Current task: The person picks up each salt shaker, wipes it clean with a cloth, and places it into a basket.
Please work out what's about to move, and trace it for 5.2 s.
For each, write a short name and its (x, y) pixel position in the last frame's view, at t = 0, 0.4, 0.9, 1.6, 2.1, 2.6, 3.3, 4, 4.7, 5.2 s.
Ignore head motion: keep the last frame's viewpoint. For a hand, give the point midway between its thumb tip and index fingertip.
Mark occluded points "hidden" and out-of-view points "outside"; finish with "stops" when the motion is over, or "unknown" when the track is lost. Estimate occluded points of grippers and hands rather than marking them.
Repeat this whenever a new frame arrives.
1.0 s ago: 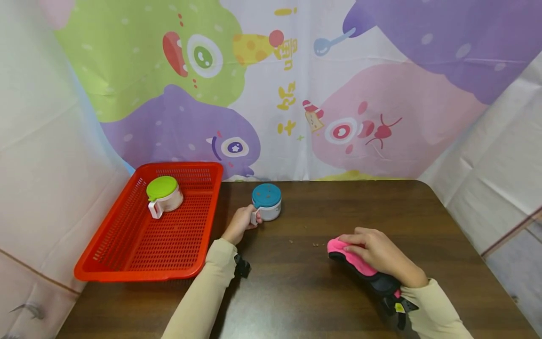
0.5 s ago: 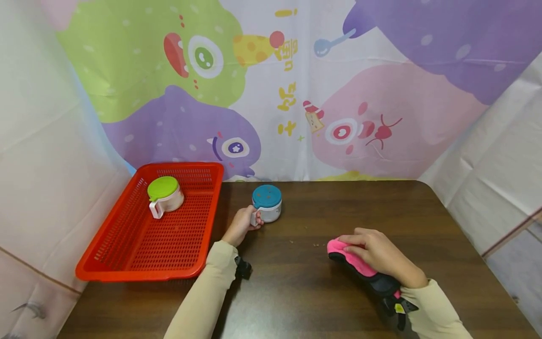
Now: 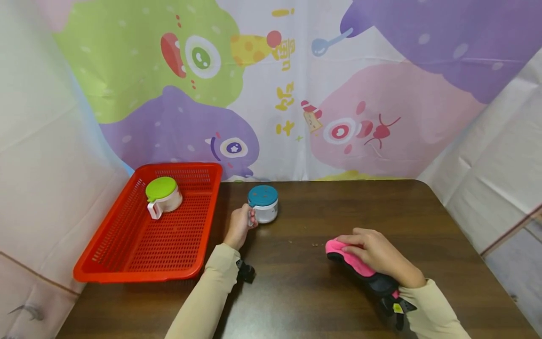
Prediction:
white salt shaker with blue lid: (263, 203) (265, 205) (271, 203) (279, 204) (285, 207) (289, 210) (294, 214) (294, 213) (298, 212) (298, 213)
pink and dark gray cloth: (358, 265) (357, 263) (357, 262) (353, 258) (349, 256) (347, 253) (339, 252) (333, 248) (324, 248) (320, 250)
left hand: (251, 210) (252, 210) (255, 209) (262, 211) (267, 215) (272, 217) (276, 222) (278, 221) (282, 223) (284, 225)
right hand: (335, 242) (333, 240) (335, 239) (333, 233) (330, 231) (329, 228) (323, 228) (318, 225) (308, 225) (304, 226)

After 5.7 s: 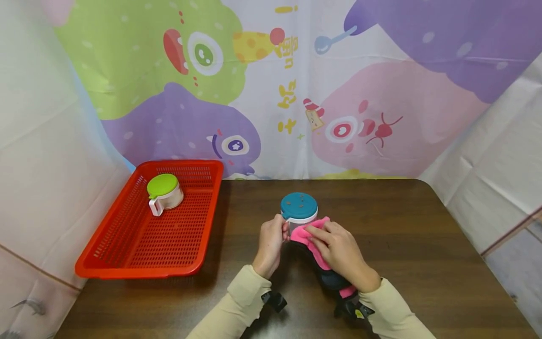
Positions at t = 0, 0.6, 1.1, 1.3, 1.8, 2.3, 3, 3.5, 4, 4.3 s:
pink and dark gray cloth: (321, 252) (331, 250) (321, 245) (315, 246) (315, 253) (323, 257) (323, 248) (329, 245) (326, 248) (322, 253)
left hand: (282, 222) (276, 220) (280, 221) (280, 220) (279, 220) (274, 219) (276, 223) (275, 225) (271, 223) (269, 222)
right hand: (303, 231) (316, 225) (306, 220) (300, 223) (298, 231) (304, 233) (310, 221) (316, 214) (315, 218) (310, 222)

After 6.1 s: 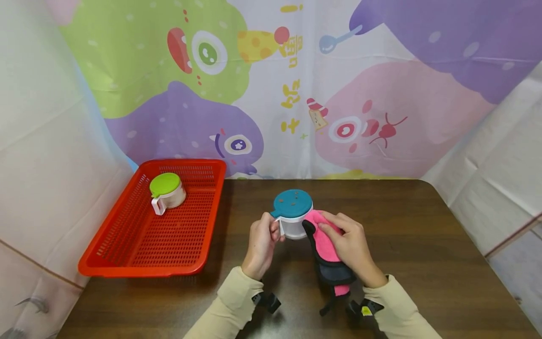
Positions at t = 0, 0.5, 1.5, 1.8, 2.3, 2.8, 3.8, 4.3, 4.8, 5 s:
white salt shaker with blue lid: (292, 213) (295, 214) (303, 223) (305, 227) (305, 226) (301, 226) (295, 222) (293, 218) stops
pink and dark gray cloth: (326, 250) (324, 250) (340, 247) (341, 250) (341, 250) (338, 251) (330, 251) (322, 257) (324, 259) (328, 258)
right hand: (314, 218) (311, 220) (326, 213) (327, 216) (327, 216) (325, 217) (320, 218) (309, 226) stops

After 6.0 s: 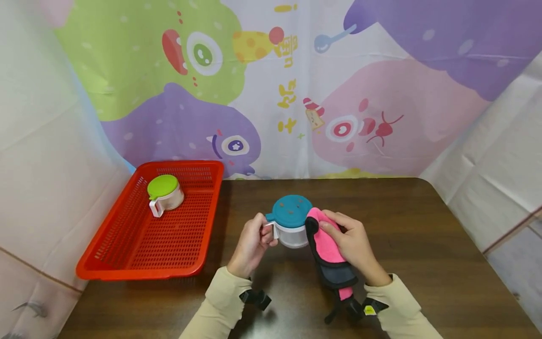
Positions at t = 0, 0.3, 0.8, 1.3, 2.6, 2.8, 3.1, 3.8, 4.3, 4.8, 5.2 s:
white salt shaker with blue lid: (291, 220) (295, 225) (297, 234) (298, 236) (286, 218) (286, 217) (285, 217) (288, 222) (292, 225) (292, 227) (293, 230)
pink and dark gray cloth: (329, 250) (332, 251) (336, 253) (337, 251) (321, 261) (322, 262) (322, 262) (328, 257) (333, 251) stops
right hand: (317, 216) (319, 216) (317, 217) (317, 217) (305, 228) (304, 230) (306, 230) (312, 222) (318, 217) stops

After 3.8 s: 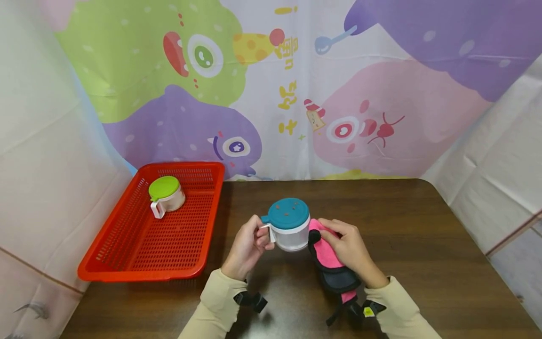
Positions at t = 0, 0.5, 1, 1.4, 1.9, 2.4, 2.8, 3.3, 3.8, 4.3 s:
white salt shaker with blue lid: (289, 223) (293, 226) (293, 228) (294, 232) (297, 240) (303, 248) (304, 247) (297, 232) stops
pink and dark gray cloth: (329, 259) (334, 253) (334, 253) (334, 254) (340, 258) (345, 259) (344, 257) (343, 256) (343, 257) (337, 259)
left hand: (259, 225) (263, 229) (264, 230) (264, 230) (264, 235) (269, 239) (269, 237) (264, 229) stops
right hand: (313, 224) (319, 218) (317, 218) (317, 219) (316, 221) (317, 225) (318, 223) (325, 221) (323, 223) (318, 224)

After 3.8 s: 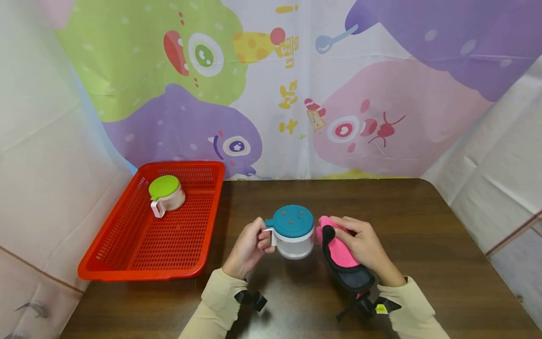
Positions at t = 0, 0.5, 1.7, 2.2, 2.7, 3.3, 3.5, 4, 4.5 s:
white salt shaker with blue lid: (293, 231) (295, 233) (302, 259) (303, 267) (303, 273) (306, 279) (305, 279) (303, 273) (302, 263)
left hand: (262, 228) (263, 230) (267, 242) (268, 244) (269, 247) (273, 251) (273, 251) (270, 247) (268, 241)
right hand: (323, 222) (318, 224) (316, 232) (313, 233) (305, 235) (298, 244) (295, 244) (296, 244) (302, 237)

